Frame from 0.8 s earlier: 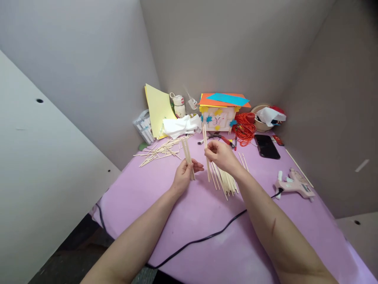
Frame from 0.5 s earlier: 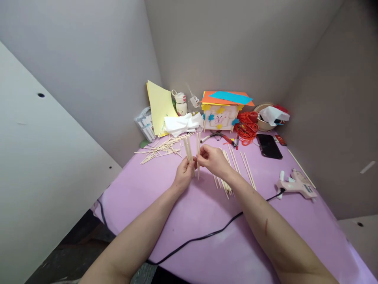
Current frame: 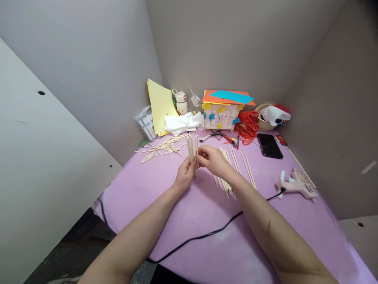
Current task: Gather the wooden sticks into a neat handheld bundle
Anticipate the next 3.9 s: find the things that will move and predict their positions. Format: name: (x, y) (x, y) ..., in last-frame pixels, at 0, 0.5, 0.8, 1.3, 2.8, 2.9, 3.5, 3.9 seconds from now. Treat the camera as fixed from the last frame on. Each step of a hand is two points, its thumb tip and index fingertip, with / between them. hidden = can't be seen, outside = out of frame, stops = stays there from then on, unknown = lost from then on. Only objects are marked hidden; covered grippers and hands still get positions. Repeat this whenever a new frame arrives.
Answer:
left hand: (196, 160)/(199, 158) (199, 162)/(202, 162) (201, 164)/(203, 163) (203, 165)/(205, 166) (201, 160)/(203, 162) stops
right hand: (198, 156)/(200, 159) (198, 157)/(196, 159) (197, 158)/(196, 160) (194, 155)/(192, 155) (221, 151)/(222, 152) (222, 151)/(223, 153) (224, 153)/(225, 155) (230, 153)/(230, 155)

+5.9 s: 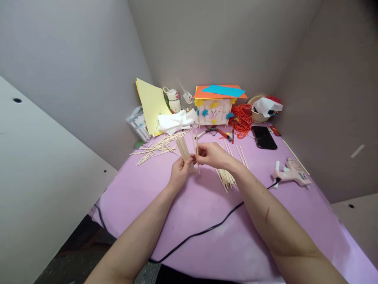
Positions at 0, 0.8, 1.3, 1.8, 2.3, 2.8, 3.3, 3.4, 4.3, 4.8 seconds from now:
bundle of wooden sticks: (185, 154) (190, 155) (192, 155) (192, 158) (193, 156) (195, 155) (194, 155) (194, 155) (191, 154) (187, 153)
left hand: (193, 158)/(194, 156) (195, 162)/(197, 158) (197, 162)/(201, 163) (200, 164)/(201, 165) (201, 165)/(202, 166) (201, 166)/(204, 169) (202, 166)/(205, 169) (202, 166)/(205, 169) (200, 164)/(204, 168) (197, 163)/(201, 165)
right hand: (196, 158)/(198, 159) (197, 158)/(197, 160) (195, 160)/(193, 156) (185, 159)/(180, 162) (186, 156)/(182, 160) (189, 153)/(184, 156) (187, 152)/(185, 156) (187, 153)/(184, 156) (198, 157)/(196, 149) (237, 144)/(243, 148)

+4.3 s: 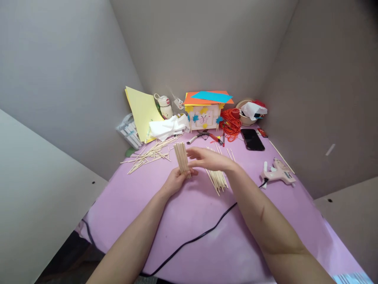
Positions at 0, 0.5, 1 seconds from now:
right hand: (189, 163)/(187, 155) (226, 148)/(232, 151) (202, 170)/(202, 160)

